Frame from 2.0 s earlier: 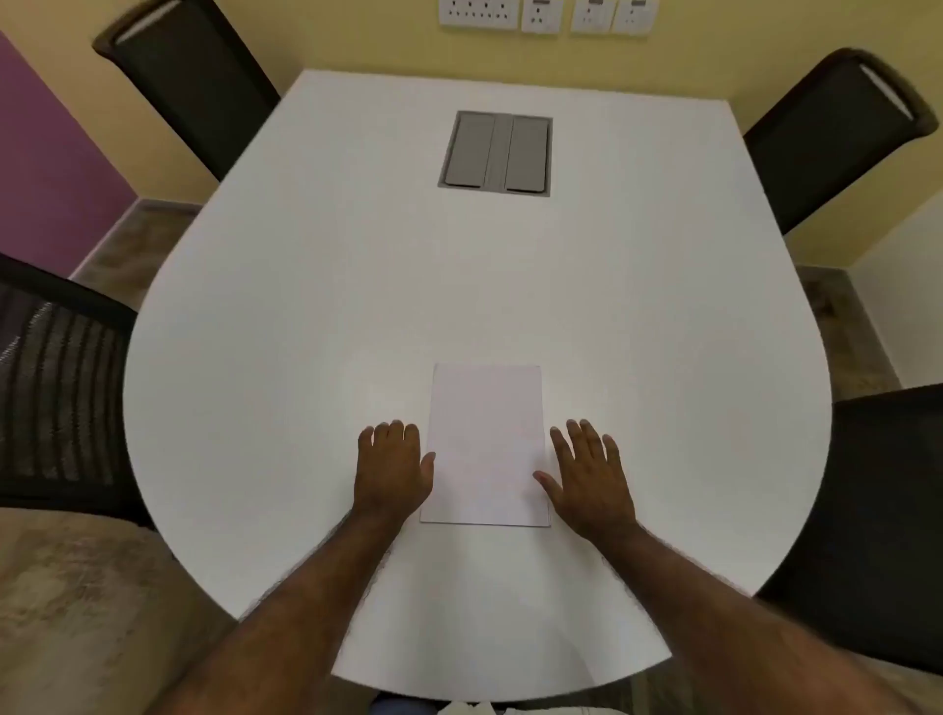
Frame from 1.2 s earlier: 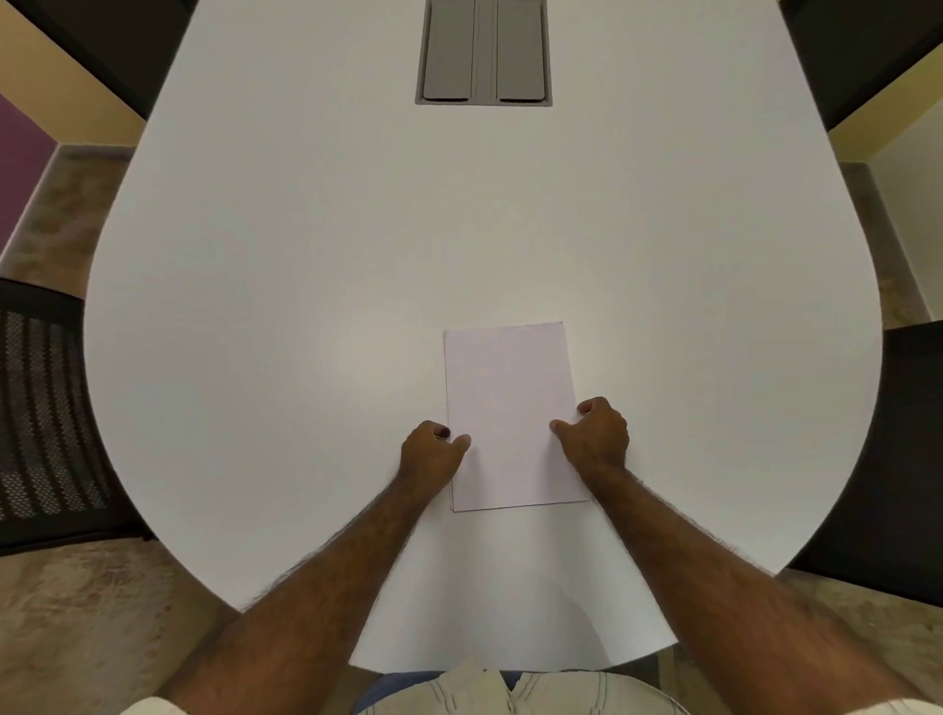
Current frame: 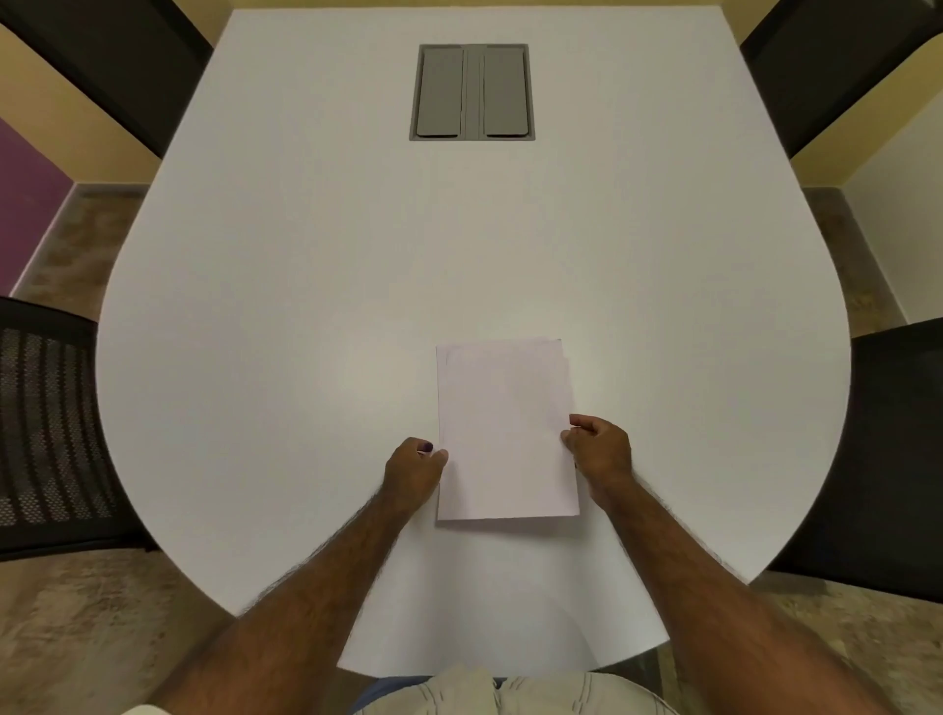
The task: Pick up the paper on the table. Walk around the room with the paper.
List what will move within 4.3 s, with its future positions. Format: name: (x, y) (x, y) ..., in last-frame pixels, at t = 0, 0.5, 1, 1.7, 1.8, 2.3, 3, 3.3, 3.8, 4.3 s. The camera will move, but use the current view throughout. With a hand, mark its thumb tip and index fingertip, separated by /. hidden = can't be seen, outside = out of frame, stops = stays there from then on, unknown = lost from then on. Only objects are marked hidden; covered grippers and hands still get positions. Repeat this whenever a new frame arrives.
white paper sheet: (505, 429) (497, 453) (411, 543) outside outside outside outside outside outside outside
left hand: (439, 451)/(432, 453) (425, 465)/(432, 479) (333, 593)/(342, 590) outside outside outside outside outside outside outside
right hand: (569, 436)/(572, 422) (560, 454)/(559, 435) (485, 512)/(477, 489) outside/(155, 705) outside outside outside outside outside outside

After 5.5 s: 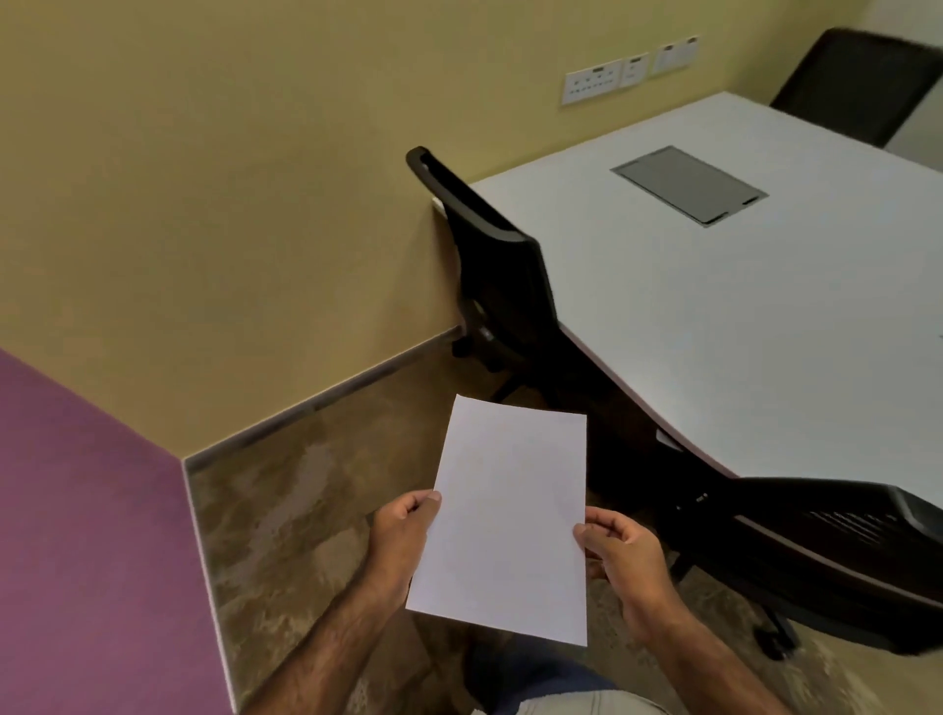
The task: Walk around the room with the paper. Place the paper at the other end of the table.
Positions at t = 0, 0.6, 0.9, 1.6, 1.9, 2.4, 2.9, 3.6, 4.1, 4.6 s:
white paper sheet: (508, 516) (592, 402) (624, 373) (654, 291) (658, 270) (645, 242) (622, 227) stops
left hand: (438, 490)/(448, 498) (544, 352)/(546, 361) (577, 317)/(580, 326) (612, 228)/(613, 238) (621, 215)/(621, 224) (617, 200)/(614, 205) (598, 195)/(596, 199) (598, 191)/(598, 195) (598, 185)/(592, 189) (629, 188)/(624, 192)
right hand: (581, 525)/(578, 512) (653, 420)/(657, 412) (678, 396)/(686, 389) (704, 301)/(712, 297) (706, 278)/(713, 275) (687, 240)/(693, 237) (656, 230)/(661, 228) (648, 226)/(652, 227) (649, 232)/(654, 232) (659, 250)/(664, 253)

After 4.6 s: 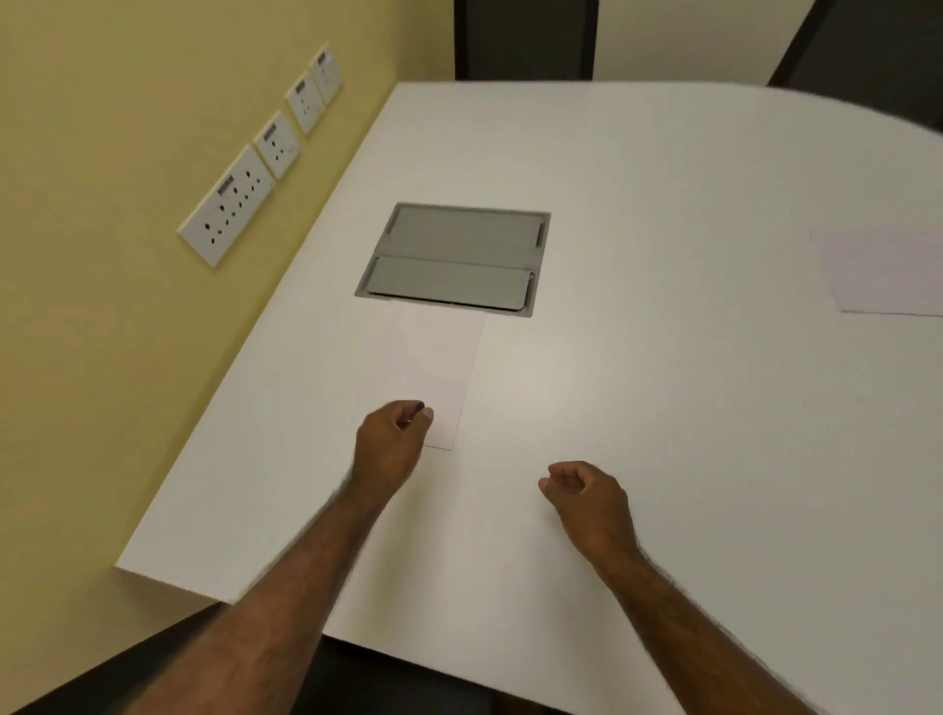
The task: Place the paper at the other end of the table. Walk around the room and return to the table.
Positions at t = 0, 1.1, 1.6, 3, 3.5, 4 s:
left hand: (428, 414)/(423, 411) outside outside outside outside outside
right hand: (546, 486)/(552, 476) outside outside unknown

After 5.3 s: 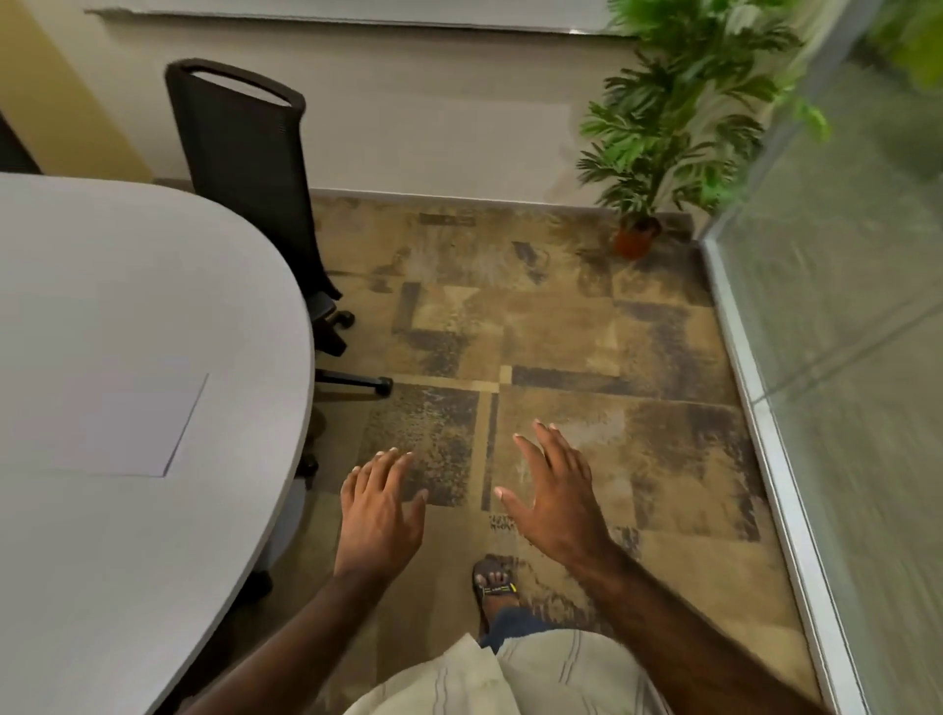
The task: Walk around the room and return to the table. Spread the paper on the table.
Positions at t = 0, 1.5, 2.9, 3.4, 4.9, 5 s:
white paper sheet: (96, 423) (96, 423) (105, 413) (101, 408) (59, 492) (35, 530)
left hand: (422, 493)/(406, 456) (167, 391)/(140, 391) (71, 443)/(69, 472) (61, 439)/(64, 450) outside outside
right hand: (499, 489)/(519, 436) (200, 341)/(195, 313) (138, 387)/(140, 364) (137, 386)/(139, 364) (99, 431)/(104, 429) (86, 452)/(90, 450)

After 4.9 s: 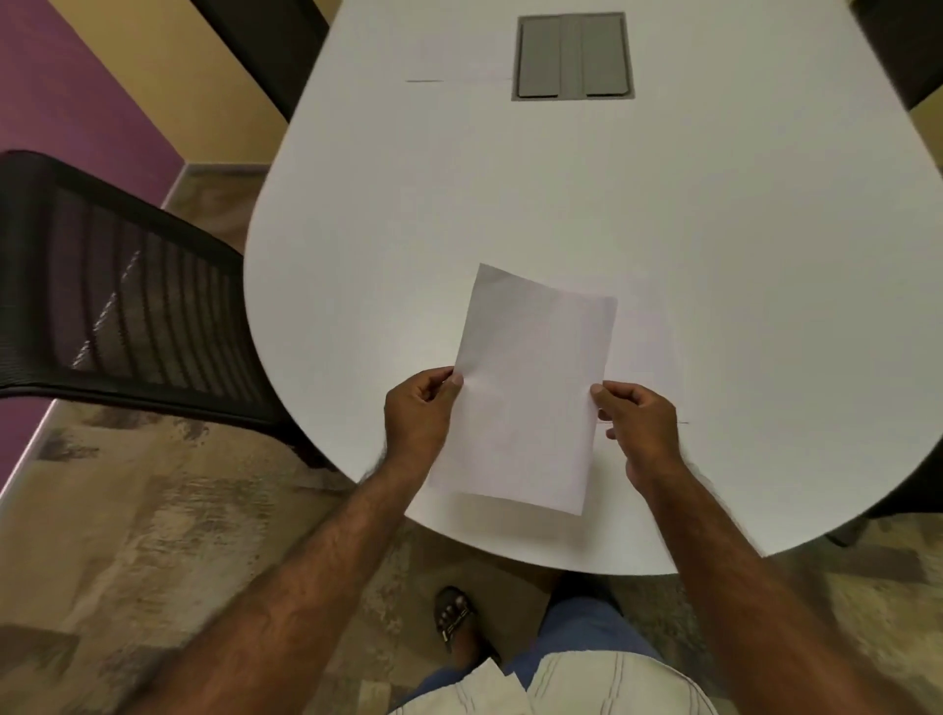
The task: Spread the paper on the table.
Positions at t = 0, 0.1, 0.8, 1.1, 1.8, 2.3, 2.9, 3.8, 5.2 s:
white paper sheet: (525, 389) (488, 394) (429, 318) (431, 284) (434, 243) stops
white paper sheet: (638, 346) (638, 346) (638, 346) (638, 346) (638, 346) (638, 346) (638, 346) (638, 346) (606, 351)
left hand: (450, 378)/(449, 372) (419, 378)/(420, 372) (370, 278)/(367, 276) (373, 240)/(372, 238) (395, 203)/(395, 207) (402, 206)/(404, 211) (402, 202)/(401, 205) (471, 275)/(472, 279) (594, 357)/(557, 339)
right hand: (591, 389)/(594, 389) (567, 395)/(569, 396) (493, 327)/(496, 328) (489, 292)/(496, 294) (465, 258)/(474, 261) (463, 259)/(470, 261) (474, 274)/(486, 278) (575, 359)/(582, 348) (669, 348)/(686, 347)

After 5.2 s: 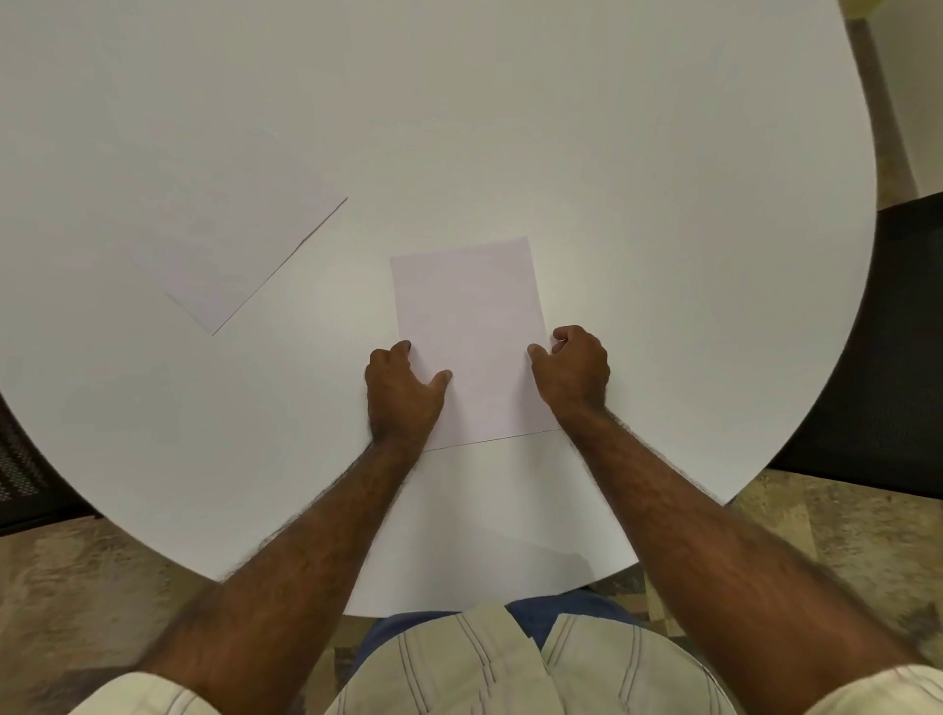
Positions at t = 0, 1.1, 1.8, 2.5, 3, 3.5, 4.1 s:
white paper sheet: (476, 339) (494, 323) (621, 242) (643, 167) (617, 181) stops
left hand: (448, 370)/(405, 347) (415, 336)/(387, 332) (552, 277)/(552, 271) (602, 209)/(597, 214) (587, 214)/(587, 225) (560, 222)/(564, 240) (424, 328)/(401, 329)
right hand: (535, 346)/(557, 337) (565, 333)/(560, 329) (715, 244)/(705, 240) (704, 134)/(703, 128) (676, 146)/(672, 139) (670, 143)/(676, 137) (557, 309)/(560, 300)

